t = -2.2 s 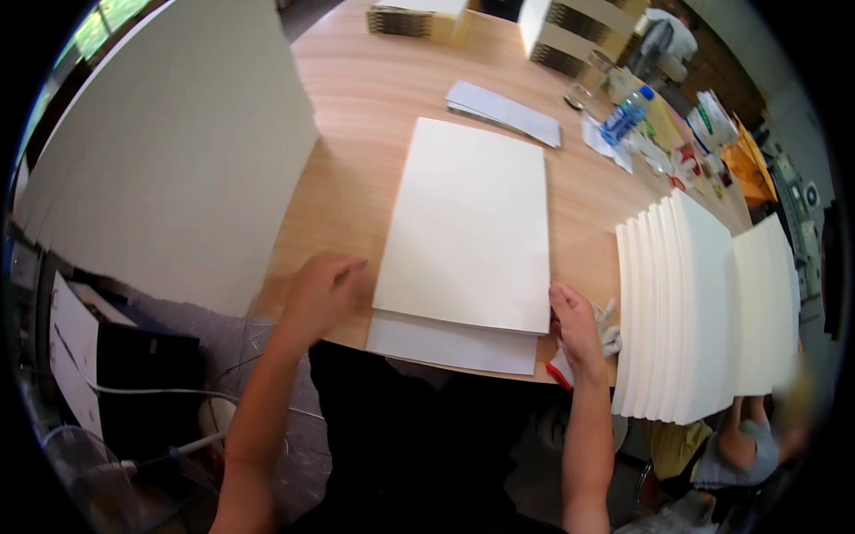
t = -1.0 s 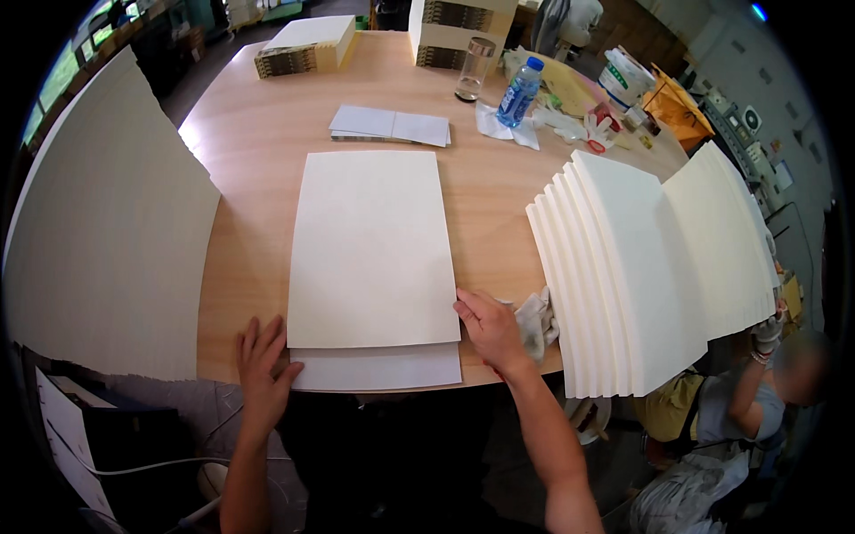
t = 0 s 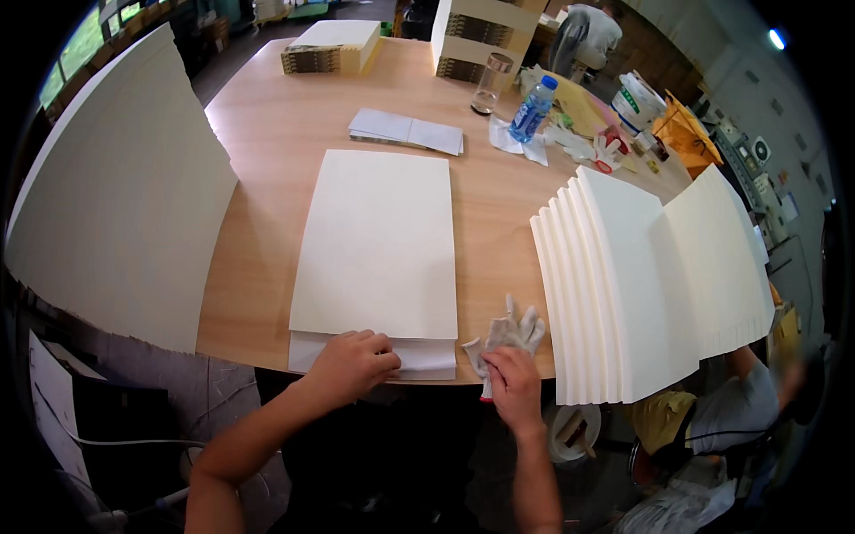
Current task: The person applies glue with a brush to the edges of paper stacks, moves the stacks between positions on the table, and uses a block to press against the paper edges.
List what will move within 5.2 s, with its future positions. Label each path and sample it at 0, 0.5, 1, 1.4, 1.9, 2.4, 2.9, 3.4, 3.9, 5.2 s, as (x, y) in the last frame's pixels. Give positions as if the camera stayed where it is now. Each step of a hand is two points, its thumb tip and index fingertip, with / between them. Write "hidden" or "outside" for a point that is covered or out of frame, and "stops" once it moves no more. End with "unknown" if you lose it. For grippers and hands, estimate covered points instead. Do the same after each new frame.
cream paper block: (379, 244) (380, 244) (378, 234) (379, 229) (381, 228) (380, 231) (381, 227) (374, 231) (406, 194) (74, 121)
printed spine strip with white back: (398, 356) (376, 345) (380, 330) (397, 331) (380, 332) (373, 331) (400, 325) (385, 320) (399, 216) (25, 221)
white work glove with red cuff: (508, 340) (457, 306) (457, 306) (457, 306) (423, 312) (337, 322) (363, 326) (494, 339) (522, 338) (522, 338)
left hand: (392, 378)/(391, 366) (323, 344)/(323, 322) (344, 321)/(323, 313) (390, 306)/(431, 312) (388, 305)/(421, 317) (388, 307)/(437, 321) (386, 297)/(433, 308) (350, 344)/(371, 317) (353, 179)/(349, 178) unknown
right hand: (490, 367)/(488, 355) (435, 356)/(439, 323) (433, 320)/(450, 322) (482, 297)/(486, 287) (436, 349)/(432, 338) (363, 357)/(356, 339) (303, 363)/(304, 332) (482, 326)/(485, 319) (443, 232)/(416, 242) (264, 248)/(266, 216)

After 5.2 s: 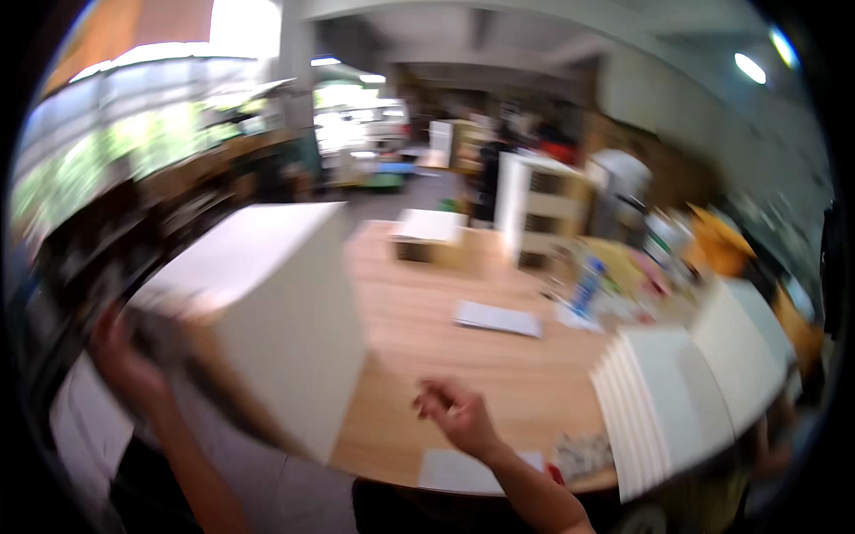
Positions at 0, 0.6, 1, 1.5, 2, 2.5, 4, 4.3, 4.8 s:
cream paper block: (679, 394) (679, 394) (674, 391) (681, 381) (573, 400) (480, 402) (472, 404) stops
left hand: (127, 321)/(126, 300) (645, 449)/(677, 433) (656, 433)/(669, 422) (661, 403)/(671, 388) (529, 377)/(532, 359) (427, 417)/(430, 426) (404, 476)/(405, 450) (403, 476)/(404, 449) (415, 473)/(411, 444)
right hand: (422, 395)/(421, 377) (564, 471)/(572, 464) (620, 472)/(656, 449) (625, 474)/(670, 451) (627, 461)/(615, 441) (539, 433)/(532, 427) (530, 441)/(532, 435) (531, 440)/(533, 435) (538, 436)/(537, 431)

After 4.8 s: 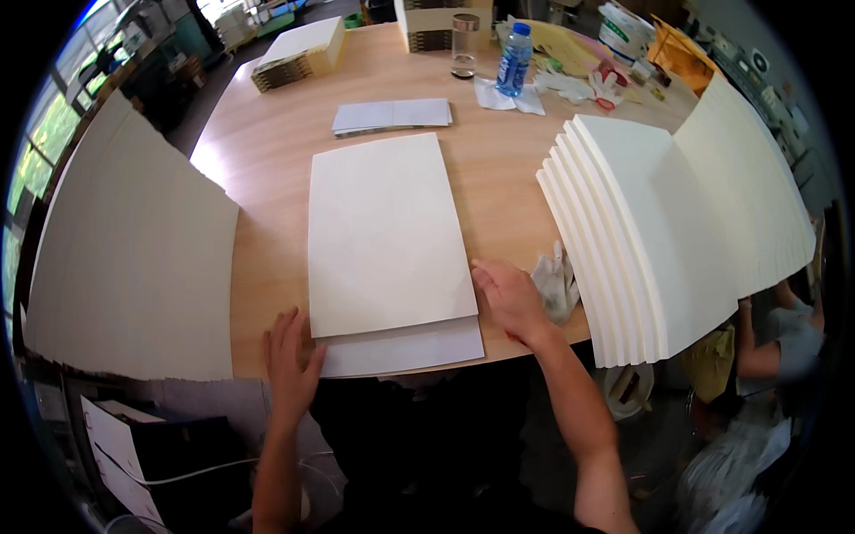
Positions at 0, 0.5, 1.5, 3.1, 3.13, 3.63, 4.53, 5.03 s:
cream paper block: (387, 234) (387, 234) (387, 223) (391, 221) (394, 220) (387, 187) (57, 219) (55, 218)
printed spine strip with white back: (401, 348) (411, 344) (399, 318) (417, 309) (419, 310) (394, 252) (58, 277) (49, 285)
left hand: (332, 352)/(315, 316) (403, 361)/(410, 303) (362, 315)/(338, 310) (391, 300)/(447, 279) (390, 303)/(438, 279) (347, 250)/(350, 244) (50, 332)/(30, 305) (35, 330)/(26, 311)
right hand: (480, 275)/(479, 266) (497, 348)/(507, 309) (451, 297)/(468, 294) (528, 296)/(530, 281) (534, 297)/(532, 282) (505, 236)/(500, 246) (56, 173)/(74, 181) (142, 184)/(156, 166)

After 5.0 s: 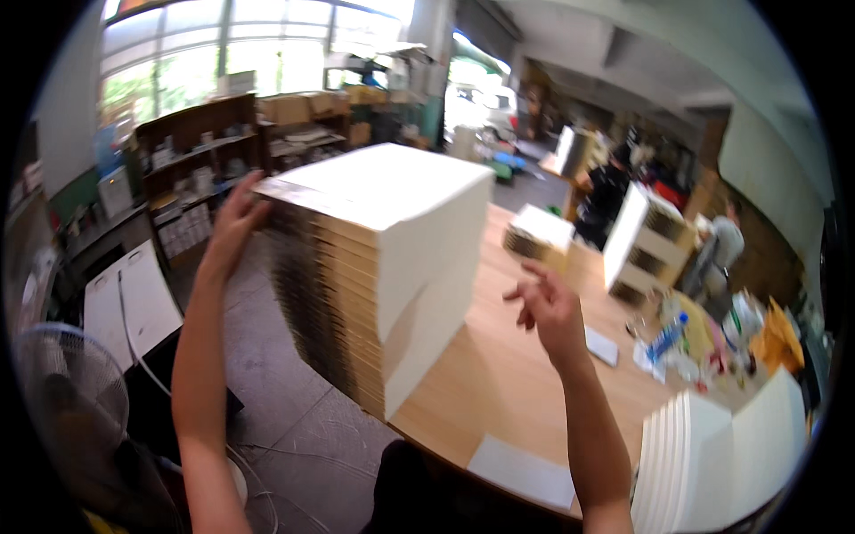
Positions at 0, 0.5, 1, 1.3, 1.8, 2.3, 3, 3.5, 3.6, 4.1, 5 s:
left hand: (271, 201)/(263, 172) (310, 408)/(310, 403) (357, 411)/(357, 405) (381, 399)/(385, 390) (371, 408)/(381, 396) (358, 396)/(362, 389) (607, 455)/(624, 460) (647, 481)/(656, 492) (647, 486)/(656, 498) (624, 504)/(629, 517) outside
right hand: (525, 287)/(519, 276) (606, 492)/(610, 487) (607, 490)/(610, 487) (609, 494)/(612, 491) (609, 497)/(613, 491) (597, 496)/(607, 490) (600, 492)/(609, 488) (605, 528)/(618, 520) outside/(633, 531) outside outside

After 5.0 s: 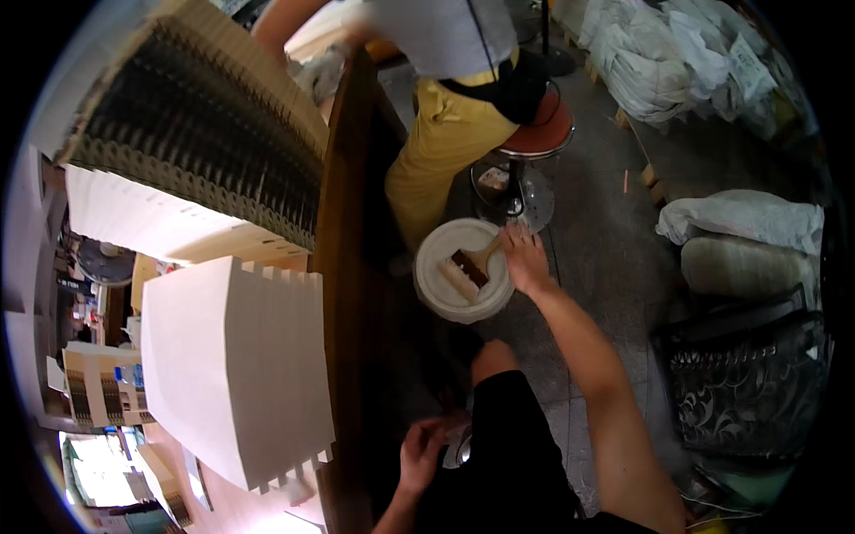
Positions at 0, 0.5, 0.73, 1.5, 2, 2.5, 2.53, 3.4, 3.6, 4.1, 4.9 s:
wide wooden glue brush: (472, 268) (473, 280) (507, 266) (474, 260) (466, 275) (469, 270) (469, 274) (482, 267) (486, 262) (524, 249) (340, 359)
round white bucket lid: (464, 268) (464, 268) (461, 270) (406, 299) (415, 355) (416, 366) (415, 367) (396, 311) (404, 291) (436, 257) (458, 274)
left hand: (438, 429)/(440, 422) (462, 329)/(458, 315) (472, 326)/(470, 312) (408, 334)/(401, 328) (421, 389)/(413, 384) (423, 404)/(415, 398) (423, 406)/(416, 400) (410, 356)/(402, 350) (417, 335)/(408, 329) (457, 297)/(451, 291) (353, 507)/(358, 502)
right hand: (511, 257)/(504, 232) (516, 291)/(512, 274) (530, 310)/(520, 307) (496, 269)/(500, 268) (496, 275)/(494, 279) (477, 280)/(478, 280) (474, 283)/(475, 284) (519, 291)/(508, 302) (511, 291)/(514, 287) (551, 269)/(546, 296) (369, 369)/(397, 365)

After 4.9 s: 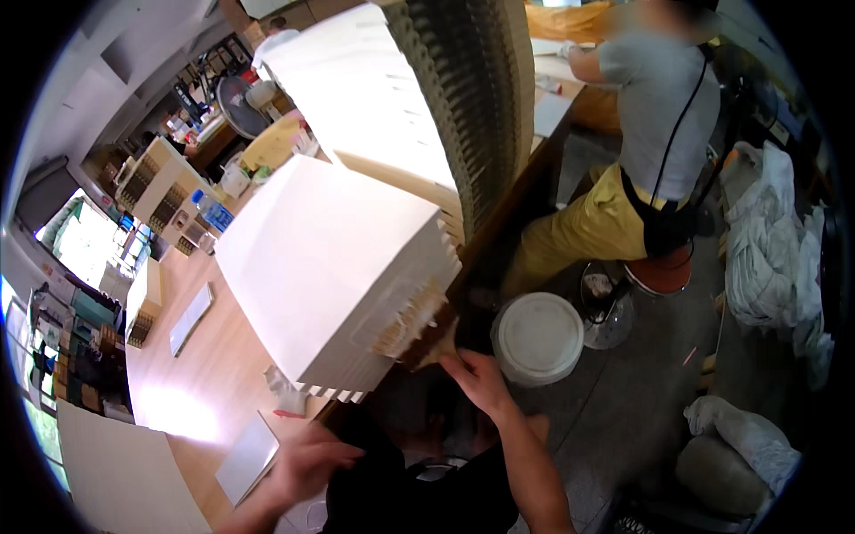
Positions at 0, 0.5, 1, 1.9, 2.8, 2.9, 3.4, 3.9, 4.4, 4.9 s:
wide wooden glue brush: (425, 336) (447, 326) (458, 333) (383, 381) (375, 379) (340, 428) (325, 418) (373, 410) (409, 279) (434, 252)
left hand: (345, 451)/(355, 451) (309, 268)/(309, 259) (312, 270)/(316, 257) (309, 266)/(315, 255) (303, 253)/(310, 242) (302, 259)/(308, 247) (312, 265)/(323, 230) (311, 266)/(313, 228) (327, 272)/(341, 243) (329, 271)/(345, 243)
right hand: (441, 360)/(458, 371) (457, 353)/(465, 368) (472, 360)/(485, 370) (396, 421)/(405, 379) (380, 425)/(395, 380) (366, 462)/(370, 419) (352, 464)/(354, 411) (390, 462)/(403, 406) (401, 325)/(422, 289) (427, 295)/(442, 264)

